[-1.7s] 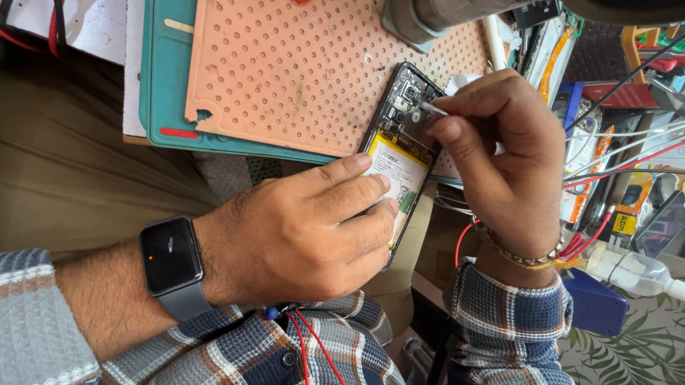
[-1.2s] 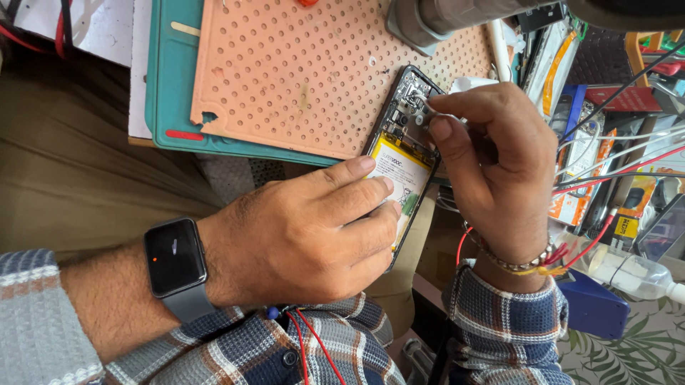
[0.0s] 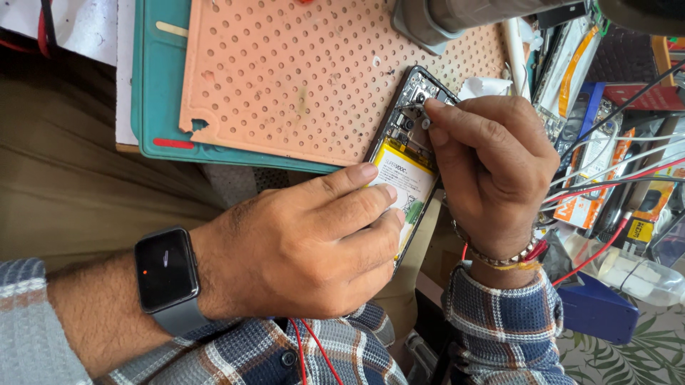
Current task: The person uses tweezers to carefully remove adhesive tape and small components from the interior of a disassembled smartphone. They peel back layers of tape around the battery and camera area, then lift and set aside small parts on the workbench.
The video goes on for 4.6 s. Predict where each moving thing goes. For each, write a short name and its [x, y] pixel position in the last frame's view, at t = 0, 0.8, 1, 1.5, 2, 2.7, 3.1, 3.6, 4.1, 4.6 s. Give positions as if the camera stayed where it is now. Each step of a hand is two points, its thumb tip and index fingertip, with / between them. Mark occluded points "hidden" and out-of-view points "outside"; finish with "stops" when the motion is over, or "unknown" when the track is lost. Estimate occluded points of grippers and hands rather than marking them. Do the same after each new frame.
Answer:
opened smartphone with yellow-edged battery: [404, 171] [405, 171] [406, 170] [404, 170] [404, 169] [404, 174] [404, 174] [399, 181] [414, 185] [407, 183]
left hand: [371, 267]/[378, 243] [373, 263]/[379, 242] [370, 261]/[377, 244] [374, 259]/[380, 241] [371, 259]/[378, 243] [372, 262]/[380, 244] [369, 265]/[380, 244] [378, 250]/[402, 234] [364, 267]/[381, 246] [368, 266]/[383, 244]
right hand: [433, 121]/[440, 111] [435, 123]/[439, 113] [433, 124]/[438, 114] [435, 121]/[440, 112] [434, 122]/[438, 113] [434, 123]/[435, 104] [434, 120]/[436, 107] [436, 143]/[434, 110] [448, 131]/[447, 105] [440, 132]/[441, 109]

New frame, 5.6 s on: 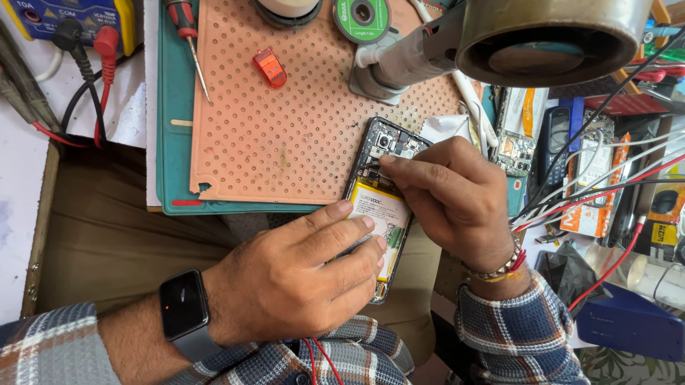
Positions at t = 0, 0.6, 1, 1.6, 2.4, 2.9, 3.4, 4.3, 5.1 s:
opened smartphone with yellow-edged battery: [380, 209] [370, 227] [367, 222] [388, 230] [380, 236] [375, 226] [389, 208] [484, 253] [495, 252]
metal tweezers: hidden hidden hidden [466, 193] [494, 208] [427, 239] [468, 257] [556, 294] [572, 279]
left hand: [359, 285]/[368, 266] [349, 291]/[369, 277] [347, 274]/[359, 272] [335, 290]/[380, 271] [340, 301]/[378, 280] [364, 298]/[377, 272] [365, 299]/[377, 281] [378, 274]/[352, 167] [364, 317]/[370, 294]
right hand: [402, 178]/[389, 160] [394, 193]/[380, 171] [400, 203]/[387, 184] [440, 200]/[452, 166] [497, 202]/[512, 179] [423, 240]/[433, 239] [404, 261]/[423, 251] [520, 304]/[533, 284] [545, 295]/[558, 265]

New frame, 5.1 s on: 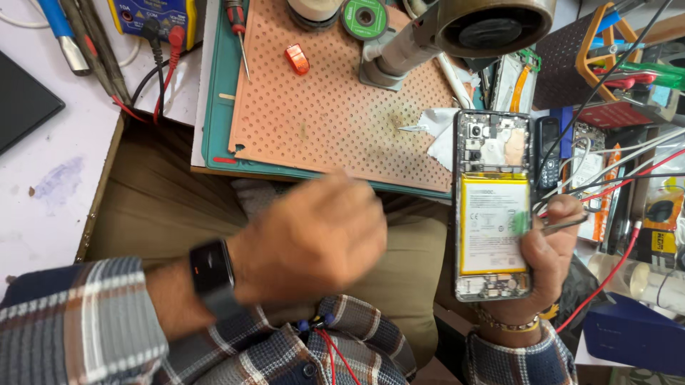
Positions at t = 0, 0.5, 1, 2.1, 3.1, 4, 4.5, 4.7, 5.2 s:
opened smartphone with yellow-edged battery: [492, 206] [508, 196] [434, 213] [336, 171] [332, 169] [334, 171] [335, 171] [326, 161] [329, 158]
metal tweezers: [563, 224] [569, 211] [492, 196] [486, 126] [409, 200] [372, 204] [370, 205] [373, 201] [387, 184]
left hand: [372, 242]/[378, 221] [447, 198]/[413, 122] [303, 203]/[305, 193] [339, 208]/[345, 180] [302, 241]/[287, 132] [304, 229]/[304, 151] [304, 217]/[305, 153] [303, 211]/[303, 141] [312, 143]/[298, 140]
right hand: [538, 238]/[551, 215] [545, 214]/[565, 196] [515, 190]/[540, 160] [481, 149]/[491, 144] [387, 193]/[379, 172] [344, 184]/[345, 168] [343, 185]/[346, 167] [351, 191]/[354, 172] [358, 174]/[364, 160]

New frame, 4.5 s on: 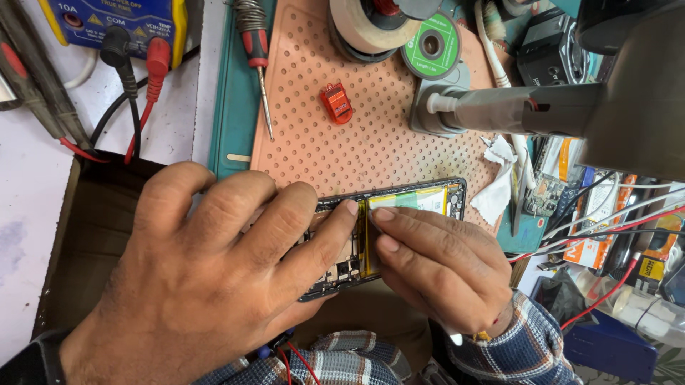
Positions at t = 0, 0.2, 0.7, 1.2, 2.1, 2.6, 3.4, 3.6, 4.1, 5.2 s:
opened smartphone with yellow-edged battery: [372, 235] [368, 236] [376, 239] [381, 234] [385, 231] [386, 231] [381, 228] [379, 227] [378, 227] [371, 225]
metal tweezers: [420, 291] [422, 283] [442, 263] [435, 267] [442, 264] [444, 263] [412, 291] [416, 283] [408, 285] [407, 274]
left hand: [327, 289]/[336, 213] [333, 301]/[338, 207] [353, 214]/[333, 208] [361, 201]/[338, 204] [360, 200]/[342, 204] [356, 202]/[349, 197] [352, 199]/[345, 194] [350, 198]/[343, 194] [356, 200]/[343, 195] [354, 203]/[336, 197]
right hand: [378, 246]/[391, 238] [387, 255]/[400, 244] [399, 235]/[414, 228] [391, 244]/[406, 229] [390, 237]/[408, 226] [392, 238]/[412, 224] [373, 238]/[387, 240] [368, 236]/[390, 238] [370, 236]/[399, 248] [372, 229]/[401, 237]

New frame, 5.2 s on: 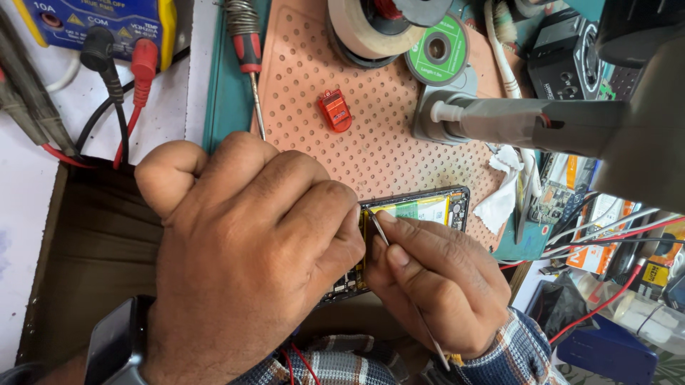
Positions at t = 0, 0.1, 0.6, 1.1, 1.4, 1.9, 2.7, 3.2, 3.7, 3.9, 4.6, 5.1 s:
opened smartphone with yellow-edged battery: [372, 244] [370, 244] [372, 247] [371, 247] [368, 248] [369, 252] [393, 262] [383, 251] [405, 269] [403, 271] [409, 264] [405, 265]
metal tweezers: [409, 293] [403, 293] [396, 313] [400, 308] [408, 300] [407, 298] [478, 248] [443, 248] [429, 248] [417, 230] [416, 233] [414, 224]
left hand: [355, 218]/[337, 213] [355, 221]/[336, 214] [357, 220]/[332, 216] [360, 223]/[332, 219] [358, 225]/[331, 218] [359, 230]/[336, 216] [335, 295]/[379, 206] [358, 325]/[344, 236] [365, 320]/[373, 284] [367, 319]/[369, 289] [369, 314]/[373, 281] [365, 313]/[367, 279]
right hand: [374, 242]/[405, 255] [368, 248]/[395, 255] [358, 252]/[386, 259] [367, 247]/[395, 259] [372, 245]/[400, 259] [375, 251]/[385, 252] [453, 243]/[441, 220] [427, 267]/[419, 227] [421, 251]/[443, 246] [425, 236]/[439, 242] [425, 228]/[446, 242] [417, 226]/[432, 233]

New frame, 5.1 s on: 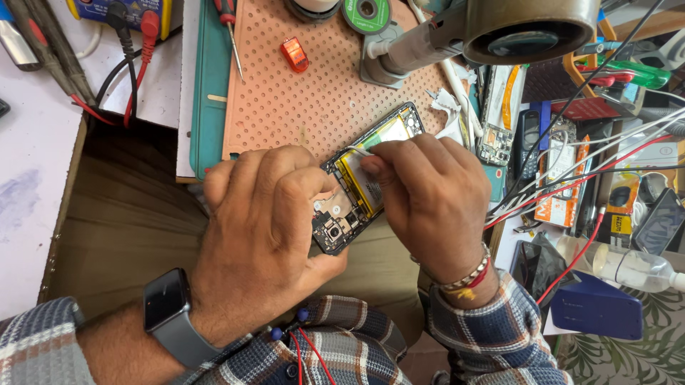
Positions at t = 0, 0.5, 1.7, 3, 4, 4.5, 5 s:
opened smartphone with yellow-edged battery: [362, 179] [362, 178] [358, 157] [355, 161] [352, 166] [349, 167] [347, 172]
metal tweezers: [367, 154] [400, 170] [371, 226] [510, 146] [479, 144] [463, 143] [434, 151]
left hand: [338, 240]/[328, 176] [337, 233]/[329, 175] [344, 211]/[346, 182] [359, 231]/[329, 140] [325, 227]/[313, 137] [315, 231]/[311, 137] [306, 225]/[305, 145]
right hand: [370, 156]/[382, 159] [375, 173]/[387, 152] [408, 249]/[384, 242] [460, 134]/[469, 130] [434, 136]/[442, 135] [410, 142]/[420, 132] [390, 152]/[401, 142]

